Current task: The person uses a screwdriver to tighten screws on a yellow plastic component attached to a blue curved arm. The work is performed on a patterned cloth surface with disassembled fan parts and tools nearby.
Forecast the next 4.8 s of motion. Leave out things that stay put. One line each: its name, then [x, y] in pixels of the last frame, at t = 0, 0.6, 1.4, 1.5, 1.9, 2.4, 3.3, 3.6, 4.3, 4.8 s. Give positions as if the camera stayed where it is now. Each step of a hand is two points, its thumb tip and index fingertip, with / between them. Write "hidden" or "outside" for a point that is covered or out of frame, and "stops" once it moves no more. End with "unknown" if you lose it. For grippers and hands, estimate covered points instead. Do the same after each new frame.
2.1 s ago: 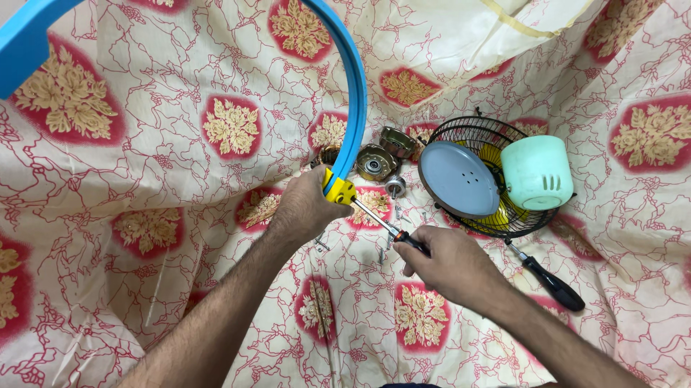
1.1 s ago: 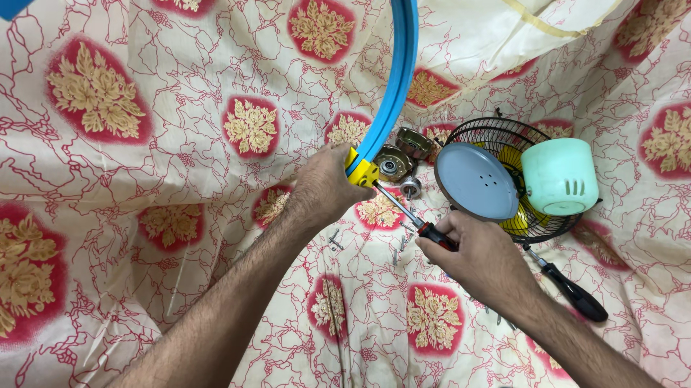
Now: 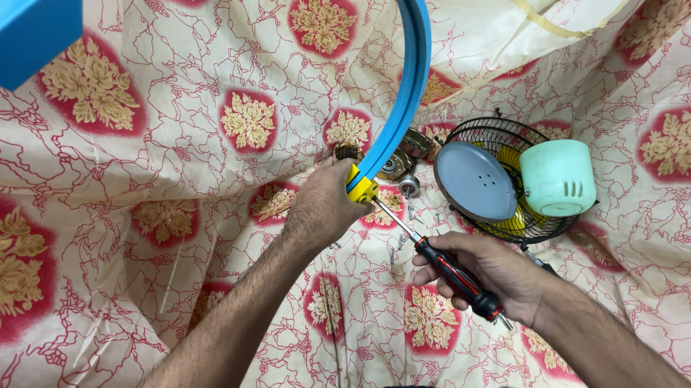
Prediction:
blue curved arm with yellow plastic block: [415, 78] [422, 85] [409, 88] [408, 88] [405, 90] [396, 92] [416, 90] [395, 94] [420, 96] [397, 98]
red and black screwdriver: [437, 259] [443, 269] [430, 255] [436, 255] [439, 264] [433, 263] [439, 259] [440, 263] [441, 276] [436, 279]
left hand: [372, 210]/[352, 180] [373, 216]/[354, 189] [370, 223]/[352, 191] [370, 225]/[352, 193] [371, 225]/[355, 184] [371, 222]/[354, 191] [373, 229]/[357, 195] [371, 223]/[354, 190] [372, 235]/[356, 201] [370, 236]/[354, 210]
right hand: [435, 235]/[424, 264] [417, 256]/[430, 271] [425, 257]/[435, 284] [431, 266]/[443, 258] [450, 252]/[427, 273] [434, 249]/[444, 288] [427, 271]/[448, 264] [452, 251]/[443, 264] [429, 264]/[438, 286] [435, 268]/[426, 289]

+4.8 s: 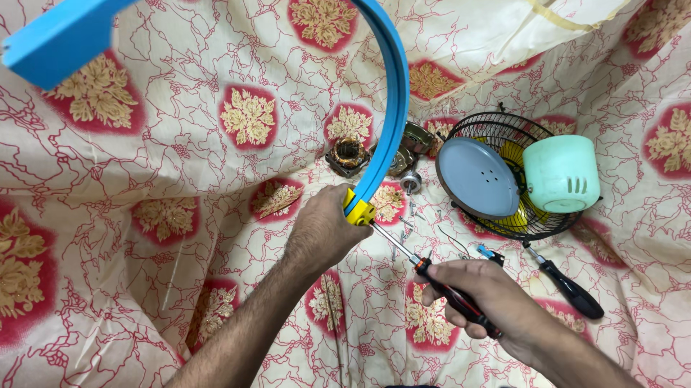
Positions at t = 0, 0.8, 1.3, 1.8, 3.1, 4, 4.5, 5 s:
blue curved arm with yellow plastic block: [397, 92] [395, 98] [384, 94] [400, 101] [412, 94] [396, 89] [398, 92] [400, 95]
red and black screwdriver: [435, 278] [430, 274] [436, 282] [438, 281] [436, 285] [429, 263] [433, 280] [430, 276]
left hand: [368, 234]/[352, 207] [368, 242]/[350, 215] [374, 232]/[358, 184] [373, 239]/[356, 210] [374, 238]/[361, 200] [364, 233]/[350, 201] [367, 238]/[352, 200] [369, 239]/[354, 207]
right hand: [434, 267]/[425, 288] [421, 282]/[437, 287] [442, 266]/[427, 293] [442, 255]/[426, 287] [435, 268]/[419, 296] [417, 276]/[445, 273] [435, 261]/[417, 285] [408, 280]/[431, 270]

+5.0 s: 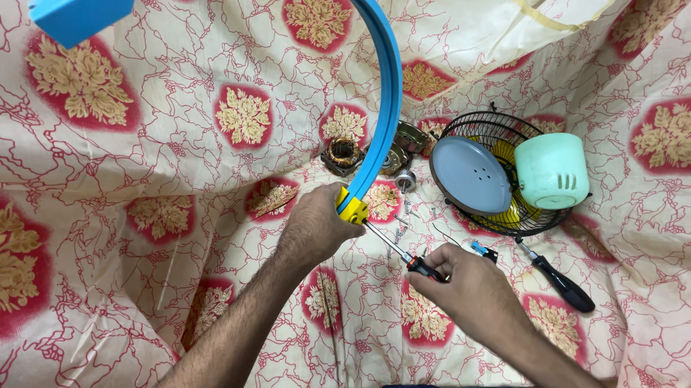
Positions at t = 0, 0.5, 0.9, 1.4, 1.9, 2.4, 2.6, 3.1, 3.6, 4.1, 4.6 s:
left hand: [363, 234]/[348, 203] [364, 236]/[352, 200] [364, 236]/[350, 195] [364, 233]/[347, 188] [365, 231]/[349, 193] [362, 231]/[345, 189] [365, 228]/[347, 194] [366, 236]/[352, 195] [368, 237]/[353, 208] [372, 229]/[355, 181] [372, 231]/[359, 191]
right hand: [402, 274]/[425, 264] [420, 263]/[418, 289] [410, 260]/[416, 288] [414, 280]/[438, 282] [432, 254]/[428, 277] [427, 256]/[423, 281] [432, 255]/[415, 278] [416, 275]/[433, 285] [421, 287]/[444, 288] [443, 258]/[426, 282] [415, 277]/[433, 285]

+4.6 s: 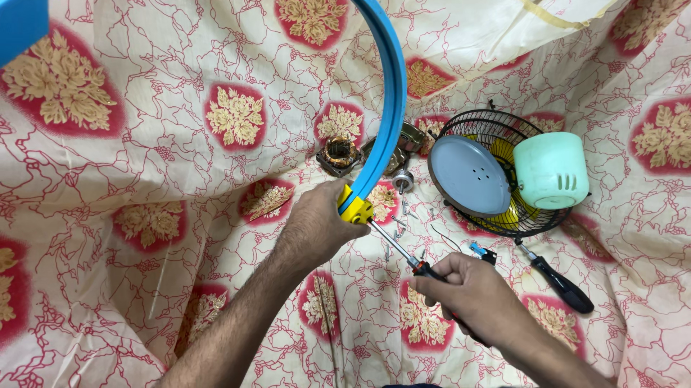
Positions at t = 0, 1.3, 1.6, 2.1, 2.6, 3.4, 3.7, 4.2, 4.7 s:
blue curved arm with yellow plastic block: [395, 92] [380, 94] [387, 95] [391, 90] [394, 91] [419, 96] [391, 91] [364, 103] [363, 105]
red and black screwdriver: [428, 274] [428, 281] [426, 293] [421, 274] [428, 282] [433, 282] [443, 293] [466, 295] [475, 269]
left hand: [367, 233]/[353, 191] [365, 251]/[347, 209] [365, 242]/[349, 199] [363, 235]/[346, 185] [363, 236]/[349, 179] [366, 249]/[352, 198] [370, 245]/[353, 209] [383, 238]/[369, 214] [391, 240]/[370, 220]
right hand: [411, 279]/[430, 287] [417, 289]/[429, 287] [424, 270]/[409, 299] [406, 283]/[425, 286] [412, 268]/[428, 300] [415, 292]/[437, 289] [437, 268]/[424, 297] [464, 281]/[467, 311] [474, 258]/[474, 294]

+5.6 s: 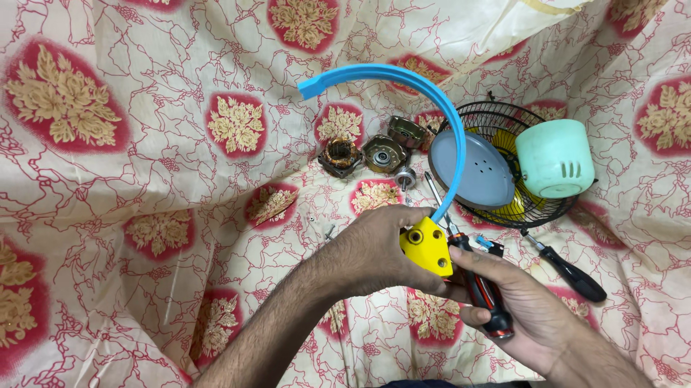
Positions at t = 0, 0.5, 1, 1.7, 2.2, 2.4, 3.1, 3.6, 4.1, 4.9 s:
blue curved arm with yellow plastic block: [457, 127] [421, 123] [342, 140] [301, 154] [299, 145] [300, 144] [321, 129] [400, 122] [389, 112] [343, 92]
red and black screwdriver: [466, 262] [458, 250] [460, 242] [461, 238] [463, 267] [455, 269] [459, 259] [474, 245] [460, 233] [473, 272]
left hand: [437, 295]/[434, 249] [420, 270]/[408, 195] [402, 267]/[382, 197] [386, 274]/[371, 187] [368, 276]/[357, 214] [366, 272]/[356, 212] [378, 239]/[344, 183] [430, 258]/[393, 177] [425, 243]/[418, 227] [394, 210]/[372, 185]
right hand: [462, 254]/[442, 261] [450, 238]/[435, 245] [430, 251]/[429, 243] [443, 253]/[431, 235] [453, 283]/[453, 283] [445, 284]/[445, 283] [451, 262]/[452, 282] [461, 245]/[448, 254] [447, 231]/[433, 236] [474, 279]/[471, 291]

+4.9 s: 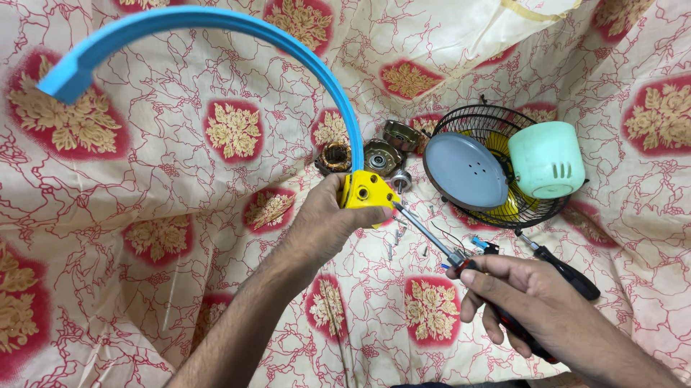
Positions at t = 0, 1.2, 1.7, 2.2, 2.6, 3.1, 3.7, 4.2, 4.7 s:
blue curved arm with yellow plastic block: [340, 97] [400, 108] [391, 114] [375, 121] [386, 121] [392, 113] [413, 113] [412, 116] [390, 118]
red and black screwdriver: [471, 273] [456, 301] [452, 306] [451, 309] [453, 318] [452, 315] [447, 340] [445, 327] [445, 317]
left hand: [391, 212]/[370, 188] [376, 258]/[354, 218] [372, 265]/[351, 228] [370, 262]/[347, 234] [371, 262]/[349, 235] [370, 263]/[348, 232] [360, 281]/[342, 240] [364, 281]/[347, 247] [362, 271]/[345, 237]
right hand: [472, 279]/[469, 292] [442, 280]/[443, 311] [437, 290]/[444, 322] [443, 286]/[446, 316] [451, 295]/[459, 326] [450, 291]/[442, 321] [429, 326]/[439, 357] [433, 326]/[443, 346] [435, 296]/[437, 336]

